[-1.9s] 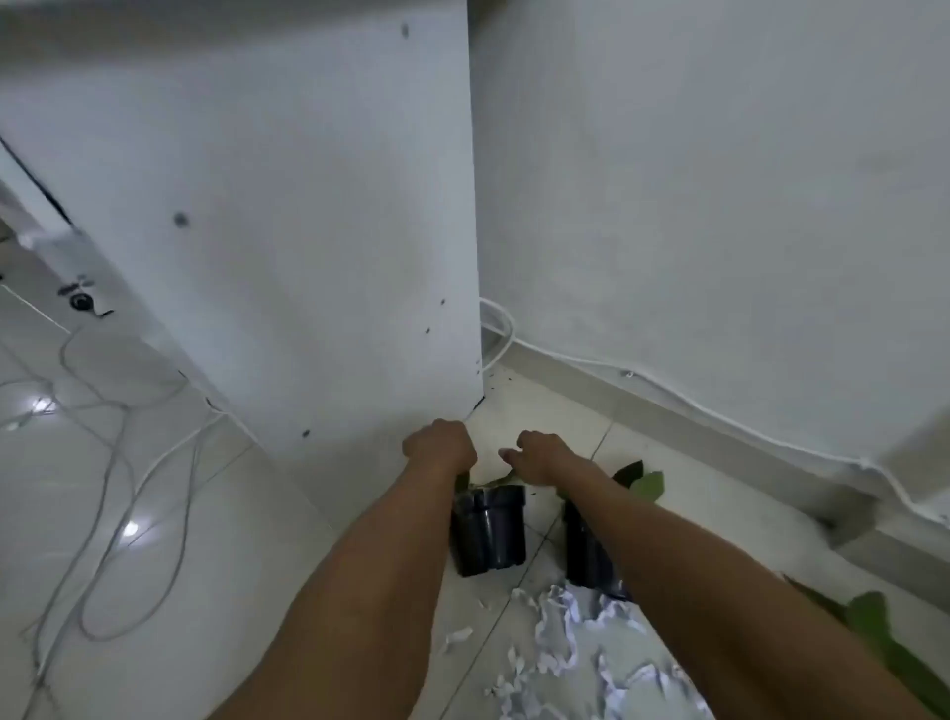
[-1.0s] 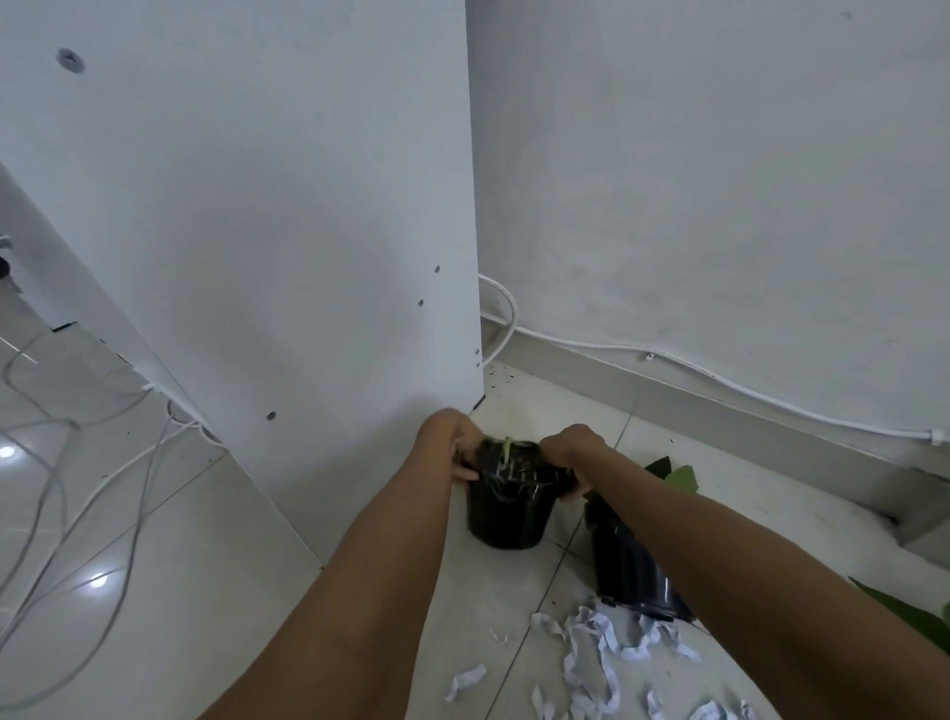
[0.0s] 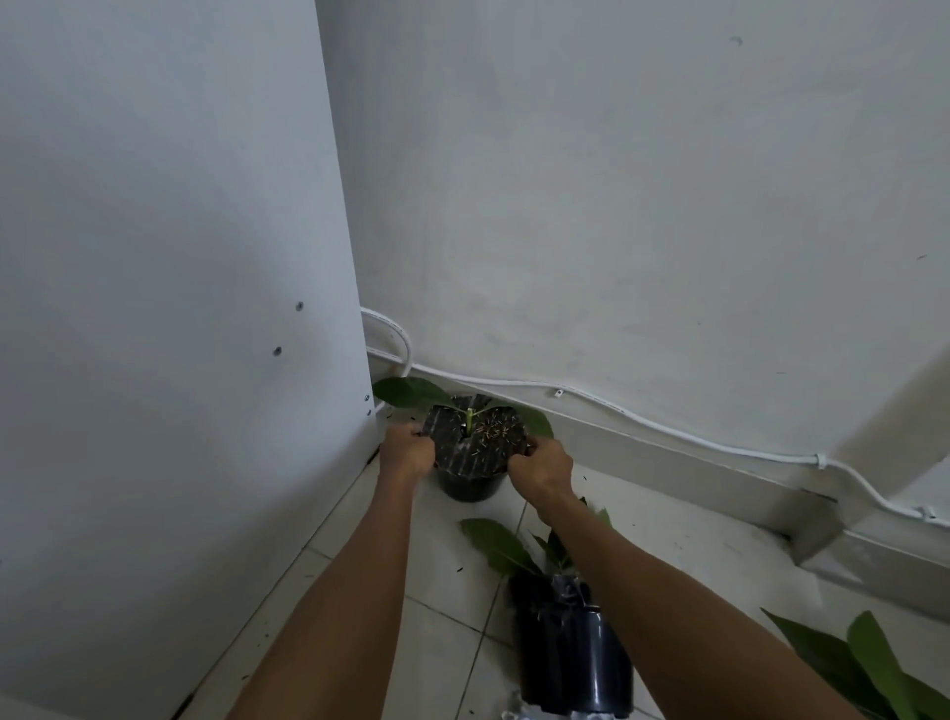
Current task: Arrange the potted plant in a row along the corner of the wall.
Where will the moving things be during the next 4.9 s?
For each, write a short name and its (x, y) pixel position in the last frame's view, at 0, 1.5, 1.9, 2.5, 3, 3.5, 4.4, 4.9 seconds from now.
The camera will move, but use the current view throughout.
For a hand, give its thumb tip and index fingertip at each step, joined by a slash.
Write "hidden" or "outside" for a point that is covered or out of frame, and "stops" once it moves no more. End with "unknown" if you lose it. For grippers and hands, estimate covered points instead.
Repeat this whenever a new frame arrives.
black pot with long-leaved plant: (572, 641) (608, 505) (601, 491) (600, 488) (612, 494) stops
left hand: (435, 445)/(441, 435) (568, 512)/(576, 499) (558, 493)/(568, 477) (561, 485)/(570, 469) (597, 449)/(576, 438) (908, 640)/(819, 580) (825, 700)/(804, 707) (770, 673)/(757, 688)
right hand: (519, 466)/(514, 460) (661, 538)/(657, 524) (656, 523)/(653, 505) (649, 511)/(654, 490) (700, 518)/(699, 509) outside outside outside

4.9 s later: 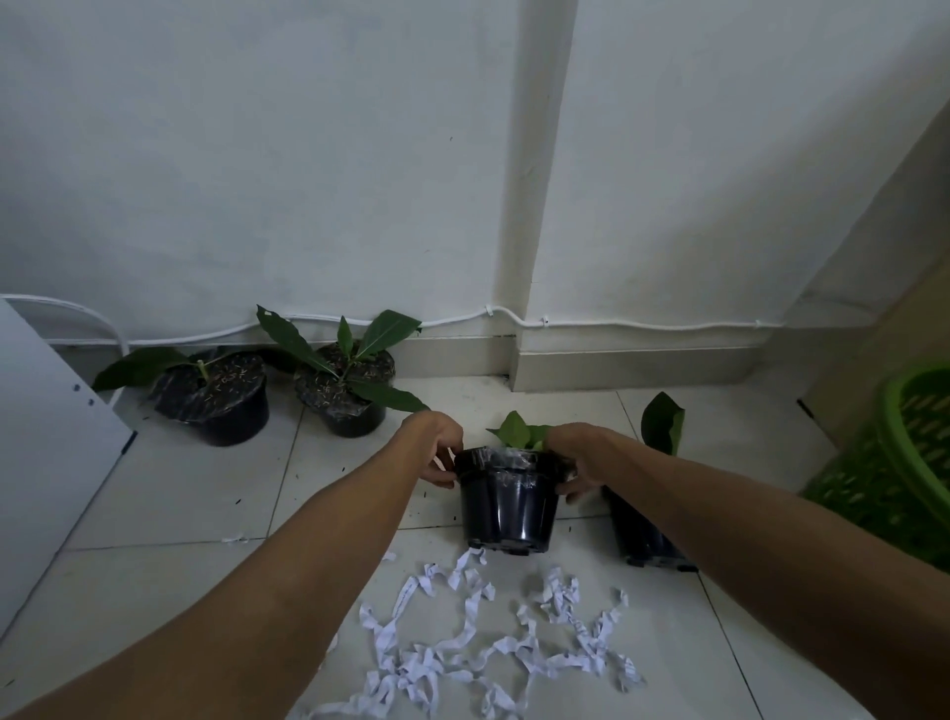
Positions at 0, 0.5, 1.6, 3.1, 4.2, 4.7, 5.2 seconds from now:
black pot with upright-leaf plant: (509, 496) (504, 445) (477, 387) stops
black pot with cut-stem plant: (653, 531) (653, 531) (653, 531) (711, 520) (637, 431) (610, 402) (612, 399)
left hand: (458, 458)/(459, 473) (463, 418)/(461, 417) (435, 392)/(433, 377) (655, 439)/(628, 467) (605, 430)/(607, 413) (574, 404)/(569, 381) (576, 400)/(566, 354)
right hand: (536, 462)/(544, 477) (535, 422)/(540, 426) (515, 402)/(524, 381) (730, 455)/(736, 467) (676, 439)/(679, 444) (655, 418)/(649, 418) (663, 419)/(661, 413)

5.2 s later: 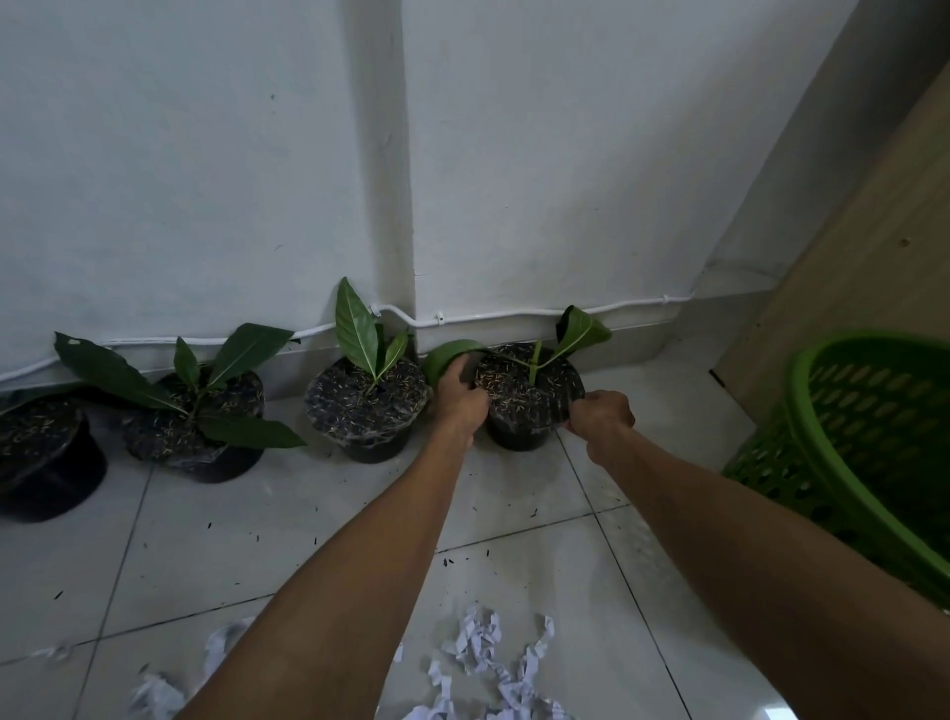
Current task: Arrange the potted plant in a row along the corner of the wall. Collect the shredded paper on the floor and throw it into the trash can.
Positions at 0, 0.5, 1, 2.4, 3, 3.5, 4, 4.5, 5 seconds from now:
bunch of white shredded paper: (178, 680) (178, 680) (178, 680) outside outside outside outside outside hidden
left hand: (482, 406)/(468, 352) (485, 399)/(475, 370) (348, 465)/(359, 450) outside outside outside (241, 548)/(249, 530) outside (929, 509)/(921, 503)
right hand: (576, 414)/(576, 407) (572, 409)/(579, 415) (433, 421)/(456, 400) outside outside outside (262, 556)/(272, 533) outside outside

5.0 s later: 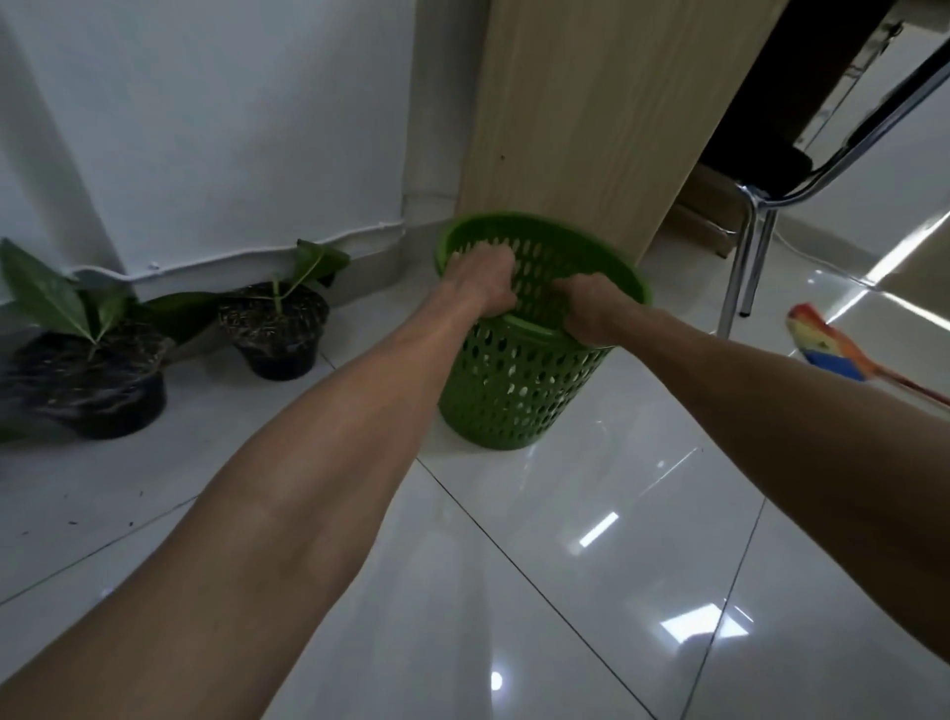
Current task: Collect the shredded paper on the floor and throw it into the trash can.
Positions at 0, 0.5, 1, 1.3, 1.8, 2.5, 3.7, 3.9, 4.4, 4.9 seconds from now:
bunch of white shredded paper: (254, 598) (254, 598) (254, 598) (219, 595) (158, 617) (210, 423) hidden hidden hidden hidden
left hand: (507, 296)/(506, 296) (365, 285)/(371, 256) outside/(67, 579) outside/(62, 613) (123, 675)/(88, 636) (175, 473)/(161, 458) (514, 298)/(515, 292) (479, 279)/(482, 270) (73, 438)/(71, 421) outside
right hand: (565, 311)/(548, 305) (425, 280)/(401, 261) (343, 585)/(309, 465) (248, 633)/(232, 502) (137, 705)/(96, 605) (173, 465)/(192, 446) (558, 308)/(549, 288) (527, 285)/(515, 263) (203, 383)/(187, 352) outside/(202, 667)

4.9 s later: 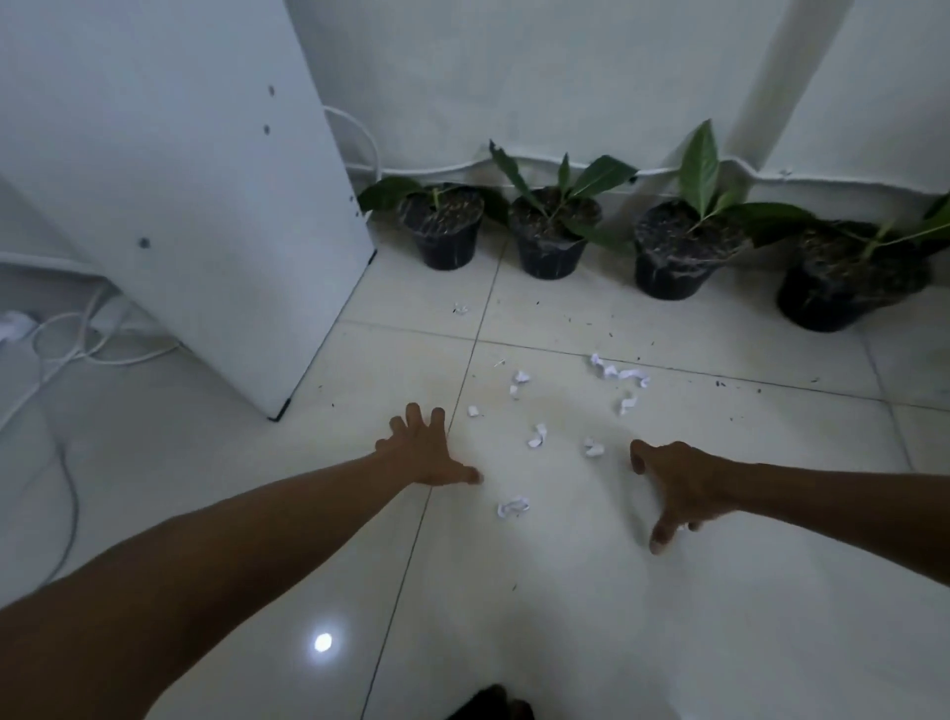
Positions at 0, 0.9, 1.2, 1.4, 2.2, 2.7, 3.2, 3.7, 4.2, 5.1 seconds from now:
small bunch of white paper scraps: (557, 423) (512, 422) (523, 391) (524, 384) (528, 383) (531, 381) (533, 384) (529, 388) (547, 376) outside
left hand: (482, 481)/(436, 415) (500, 451)/(468, 381) (503, 409)/(497, 353) (478, 375)/(470, 329) (509, 381)/(528, 350) (528, 422)/(509, 339) (525, 418)/(531, 355) (523, 410)/(519, 387) (542, 385)/(538, 383) outside
right hand: (659, 558)/(647, 479) (499, 520)/(529, 442) (515, 411)/(546, 372) (563, 369)/(596, 343) (542, 399)/(564, 342) (535, 372)/(551, 326) (571, 436)/(570, 346) (529, 424)/(533, 386) (543, 391)/(549, 384) outside

